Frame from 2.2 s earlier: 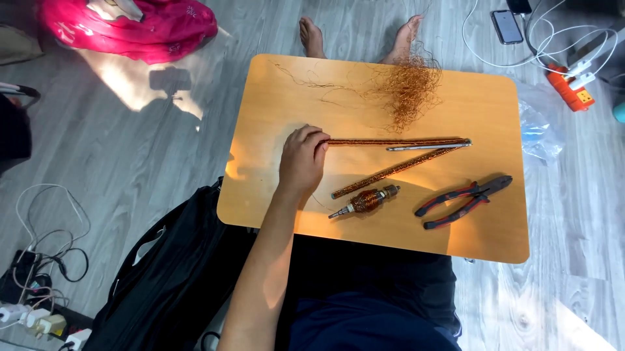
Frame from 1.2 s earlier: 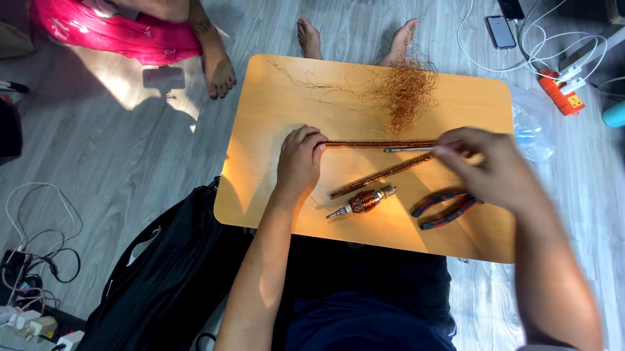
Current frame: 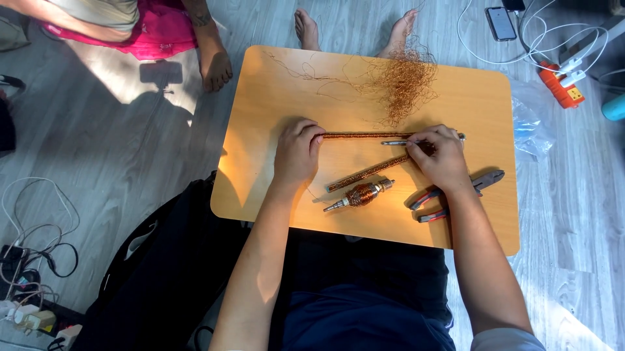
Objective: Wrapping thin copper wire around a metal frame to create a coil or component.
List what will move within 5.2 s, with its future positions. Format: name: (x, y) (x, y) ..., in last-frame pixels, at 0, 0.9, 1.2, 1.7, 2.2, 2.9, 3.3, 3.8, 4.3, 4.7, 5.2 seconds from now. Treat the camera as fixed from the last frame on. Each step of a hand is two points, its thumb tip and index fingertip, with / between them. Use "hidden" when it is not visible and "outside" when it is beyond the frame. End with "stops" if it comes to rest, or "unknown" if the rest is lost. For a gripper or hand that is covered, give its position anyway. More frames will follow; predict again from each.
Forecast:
copper-wrapped flat rod: (383, 135) (382, 134) (383, 134) (383, 134) (382, 133) (380, 132) (381, 131) (384, 133) (383, 133) (376, 133) (374, 70)
copper wire spool on metal spindle: (362, 195) (362, 195) (362, 195) (362, 195) (362, 195) (362, 195) (363, 189) (372, 161) (389, 199) stops
left hand: (322, 136)/(324, 135) (322, 136)/(324, 135) (322, 136)/(324, 135) (321, 135)/(323, 135) (320, 135)/(322, 133) (321, 133)/(324, 132) (326, 135)/(325, 127) (334, 143)/(337, 144) (331, 139)/(329, 127) (329, 135)/(330, 135) (304, 127)/(311, 127)
right hand: (410, 146)/(411, 141) (410, 147)/(411, 141) (411, 147)/(412, 141) (410, 146)/(412, 140) (410, 145)/(411, 140) (414, 140)/(412, 136) (374, 198)/(373, 177) (382, 171)/(385, 146) (401, 208)/(401, 187) stops

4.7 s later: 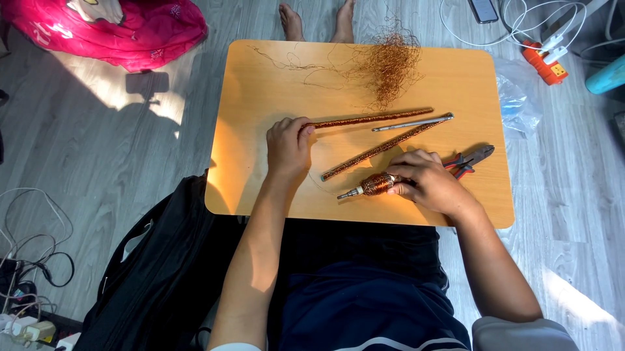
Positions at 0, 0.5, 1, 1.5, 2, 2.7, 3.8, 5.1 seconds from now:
copper-wrapped flat rod: (359, 120) (351, 56) (270, 64) (314, 59) (296, 61) (290, 62) (307, 59) (296, 54)
left hand: (313, 126)/(314, 126) (286, 120)/(294, 119) (281, 116)/(290, 117) (299, 125)/(304, 118) (289, 115)/(304, 114) (308, 132)/(309, 111) (295, 120)/(292, 97) (289, 118)/(288, 98)
right hand: (388, 195)/(388, 175) (387, 196)/(386, 174) (311, 158)/(322, 128) (324, 141)/(318, 142) (331, 136)/(324, 136) (336, 138)/(330, 141) (324, 143)/(319, 143) (329, 149)/(321, 157)

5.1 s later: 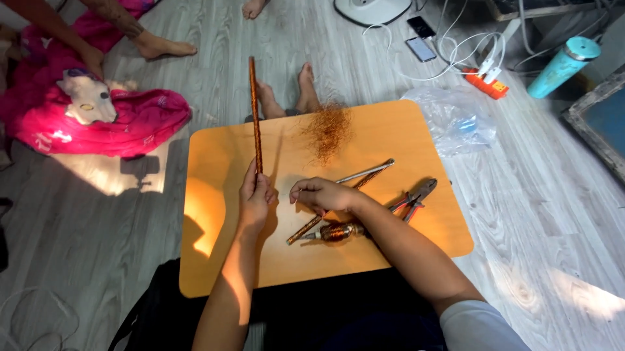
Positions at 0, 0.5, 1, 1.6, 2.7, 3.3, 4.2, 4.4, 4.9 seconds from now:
copper-wrapped flat rod: (256, 122) (260, 119) (246, 131) (254, 136) (263, 123) (270, 126) (258, 133) (248, 135) (245, 142)
left hand: (260, 176)/(257, 158) (260, 176)/(257, 156) (258, 185)/(254, 165) (262, 179)/(254, 164) (267, 174)/(265, 161) (269, 177)/(278, 162) (269, 174)/(284, 165) (266, 173)/(283, 163) (280, 184)/(288, 171)
right hand: (298, 197)/(292, 205) (299, 195)/(292, 203) (294, 194)/(291, 204) (290, 200)/(284, 206) (297, 193)/(292, 194) (298, 196)/(293, 193) (298, 199)/(293, 197) (299, 195)/(295, 193) (296, 203)/(293, 201)

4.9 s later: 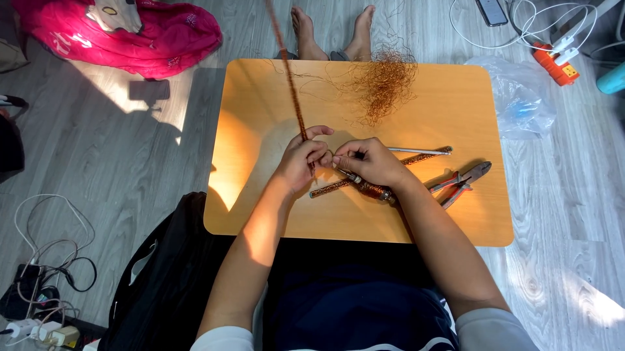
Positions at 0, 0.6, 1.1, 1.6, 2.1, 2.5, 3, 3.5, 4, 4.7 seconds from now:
copper-wrapped flat rod: (292, 88) (295, 81) (325, 89) (300, 97) (318, 90) (320, 88) (315, 88) (328, 88) (345, 93) (359, 96)
left hand: (321, 141)/(331, 128) (306, 123)/(321, 118) (324, 132)/(334, 121) (323, 135)/(326, 121) (331, 149)/(334, 129) (327, 145)/(326, 123) (319, 133)/(330, 126) (331, 142)/(331, 122) (333, 146)/(335, 129) (335, 149)/(340, 135)

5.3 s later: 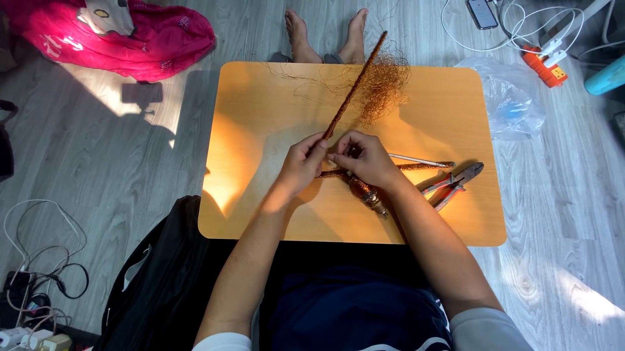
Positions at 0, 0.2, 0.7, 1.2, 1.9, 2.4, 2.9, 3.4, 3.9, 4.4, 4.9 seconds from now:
copper-wrapped flat rod: (349, 99) (344, 98) (349, 106) (356, 113) (317, 90) (305, 78) (261, 72) (267, 72) (273, 71) (238, 73) (247, 72)
copper wire spool on metal spindle: (362, 189) (362, 189) (362, 189) (362, 189) (346, 175) (358, 176) (356, 193) (370, 203) (455, 150) (447, 136) (425, 133)
left hand: (323, 143)/(329, 132) (329, 147)/(332, 136) (324, 144)/(331, 136) (337, 155)/(332, 138) (316, 139)/(318, 134) (308, 132)/(309, 126) (283, 123)/(284, 117) (285, 123)/(285, 118) (289, 125)/(289, 119) (265, 123)/(265, 116) (270, 123)/(272, 114)
right hand: (333, 160)/(339, 154) (332, 163)/(338, 156) (333, 163)/(338, 156) (338, 165)/(339, 156) (334, 179)/(340, 154) (349, 184)/(352, 154) (345, 210)/(366, 179) (365, 219)/(381, 174) (440, 149)/(460, 141) (426, 134)/(446, 131) (404, 147)/(434, 121)

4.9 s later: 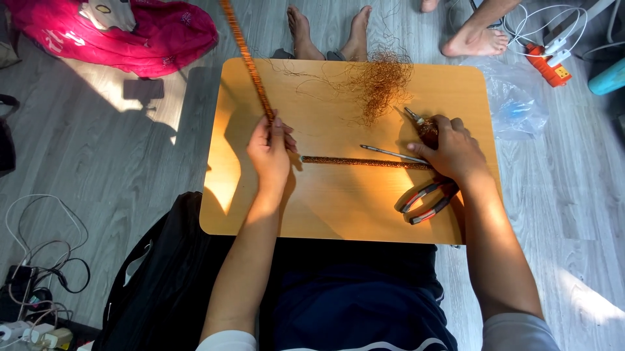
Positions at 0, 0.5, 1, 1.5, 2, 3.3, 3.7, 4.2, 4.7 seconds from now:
copper-wrapped flat rod: (251, 68) (319, 77) (324, 82) (313, 97) (314, 96) (320, 102) (320, 104) (328, 105) (332, 100)
left hand: (274, 121)/(276, 112) (315, 129)/(321, 125) (320, 134)/(324, 135) (318, 134)/(322, 134) (327, 152)/(325, 138) (322, 134)/(314, 108) (318, 134)/(321, 117) (317, 133)/(326, 118) (323, 133)/(328, 125)
right hand: (408, 145)/(437, 120) (338, 150)/(347, 158) (349, 144)/(364, 155) (350, 142)/(362, 155) (351, 140)/(363, 155) (346, 148)/(357, 155) (352, 141)/(362, 148) stops

